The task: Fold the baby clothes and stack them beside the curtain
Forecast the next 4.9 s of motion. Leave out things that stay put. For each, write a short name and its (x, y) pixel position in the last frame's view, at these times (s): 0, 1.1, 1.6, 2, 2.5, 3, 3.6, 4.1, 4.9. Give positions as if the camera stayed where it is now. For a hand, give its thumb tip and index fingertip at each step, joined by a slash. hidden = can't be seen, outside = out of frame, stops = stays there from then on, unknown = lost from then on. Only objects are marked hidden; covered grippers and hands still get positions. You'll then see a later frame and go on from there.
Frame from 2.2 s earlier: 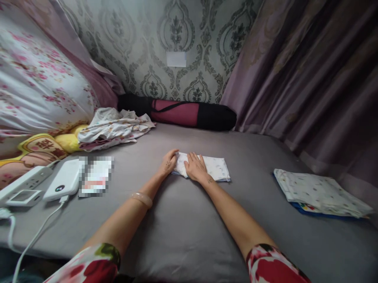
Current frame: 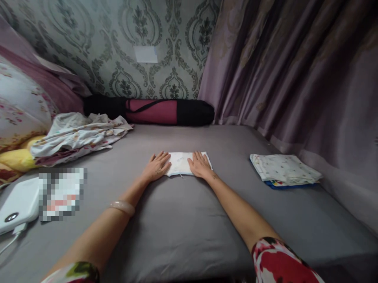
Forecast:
folded white baby garment with pale blue trim: (184, 164) (184, 164) (182, 164) (188, 162) (258, 160) (290, 160) (283, 164) (287, 165) (287, 168)
left hand: (170, 164)/(171, 155) (163, 161)/(158, 164) (166, 162)/(161, 164) (175, 154)/(171, 156) (244, 153)/(241, 150) (278, 158)/(276, 155) (271, 165)/(263, 157) (275, 173)/(274, 166) (227, 165)/(225, 159)
right hand: (190, 159)/(195, 153) (206, 158)/(206, 162) (204, 164)/(204, 160) (207, 161)/(208, 159) (280, 161)/(277, 157) (314, 161)/(308, 156) (311, 164)/(308, 159) unknown

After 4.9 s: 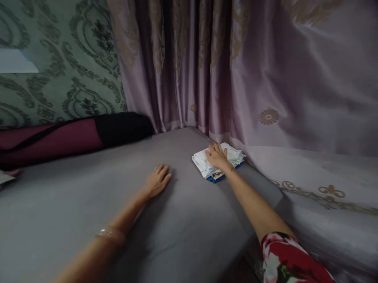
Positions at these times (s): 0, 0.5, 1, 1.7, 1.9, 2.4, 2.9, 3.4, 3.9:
right hand: (207, 151)/(210, 146) (205, 154)/(208, 149) (190, 159)/(193, 152) (178, 165)/(180, 156) (154, 171)/(158, 162) (97, 205)/(104, 191) (95, 206)/(102, 193) stops

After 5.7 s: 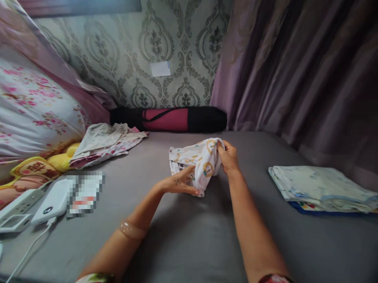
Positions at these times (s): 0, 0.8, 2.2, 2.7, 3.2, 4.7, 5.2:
lion-print long-sleeved baby shirt: (196, 163) (198, 169) (202, 168) (199, 170) (194, 165) (189, 144) (192, 176)
left hand: (198, 193)/(201, 166) (155, 142)/(157, 139) (175, 154)/(172, 162) (186, 160)/(182, 167) (184, 149)/(184, 149) (137, 138)/(139, 127) (160, 164)/(158, 169)
right hand: (216, 141)/(213, 142) (230, 165)/(232, 169) (227, 141)/(231, 140) (219, 142)/(218, 142) (187, 161)/(192, 163) (239, 140)/(227, 128) (226, 176)/(228, 177)

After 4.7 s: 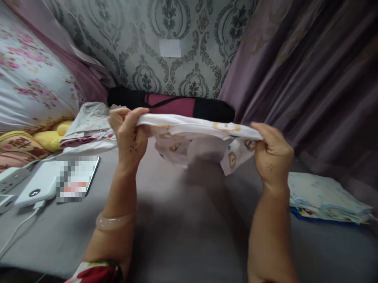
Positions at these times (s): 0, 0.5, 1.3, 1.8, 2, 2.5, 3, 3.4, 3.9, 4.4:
lion-print long-sleeved baby shirt: (195, 138) (192, 171) (195, 174) (193, 172) (194, 161) (200, 143) (194, 129) (196, 149) (209, 159) (224, 178)
left hand: (143, 125)/(147, 113) (164, 156)/(160, 160) (182, 167)/(182, 164) (181, 156)/(176, 160) (179, 141)/(176, 145) (169, 95)/(169, 95) (165, 85)/(165, 88) (167, 113)/(161, 109) (167, 130)/(160, 122) (183, 146)/(186, 146)
right hand: (259, 141)/(247, 127) (232, 176)/(233, 176) (214, 176)/(210, 173) (215, 169)/(216, 170) (220, 154)/(218, 156) (248, 113)/(244, 112) (244, 99)/(242, 104) (244, 112)/(243, 115) (257, 104)/(254, 112) (246, 117)/(245, 127)

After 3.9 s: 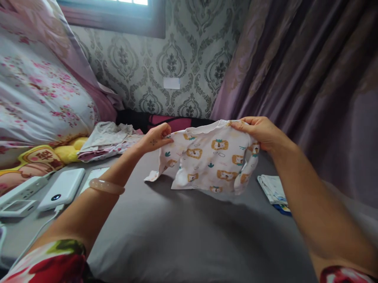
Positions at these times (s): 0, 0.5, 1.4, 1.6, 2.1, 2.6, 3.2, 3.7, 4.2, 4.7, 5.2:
lion-print long-sleeved baby shirt: (206, 160) (217, 174) (196, 160) (193, 161) (197, 141) (198, 140) (202, 141) (199, 142) (198, 153) (192, 189) (190, 191)
left hand: (175, 141)/(169, 136) (185, 154)/(187, 155) (172, 130)/(169, 126) (172, 133)/(171, 134) (177, 118)/(177, 120) (178, 116)/(178, 116) (178, 115)/(176, 116) (175, 114)/(177, 116) (162, 115)/(163, 109) (173, 141)/(170, 143) (177, 154)/(175, 157)
right hand: (230, 123)/(231, 128) (224, 130)/(226, 136) (227, 142)/(223, 146) (220, 142)/(217, 146) (222, 127)/(220, 128) (224, 120)/(222, 123) (227, 119)/(225, 123) (227, 119)/(225, 123) (244, 128)/(240, 124) (219, 147)/(219, 149) (209, 160)/(209, 162)

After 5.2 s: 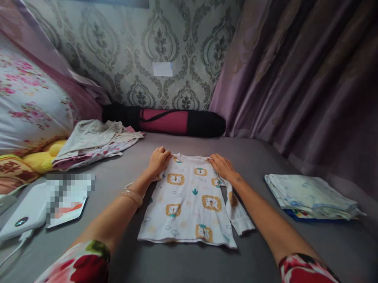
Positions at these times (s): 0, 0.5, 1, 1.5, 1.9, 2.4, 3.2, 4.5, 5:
lion-print long-sleeved baby shirt: (189, 197) (188, 183) (188, 182) (188, 181) (188, 180) stops
left hand: (172, 155)/(170, 157) (174, 148)/(172, 150) (178, 149)/(177, 149) (180, 148)/(177, 149) (182, 148)/(180, 147) (207, 158)/(210, 158) (212, 161)/(211, 157) stops
right hand: (209, 160)/(210, 161) (206, 153)/(207, 154) (200, 150)/(199, 150) (199, 149)/(201, 149) (213, 146)/(211, 147) (222, 181)/(229, 180) (245, 172)/(250, 176) (244, 163)/(243, 156) (213, 159)/(214, 156)

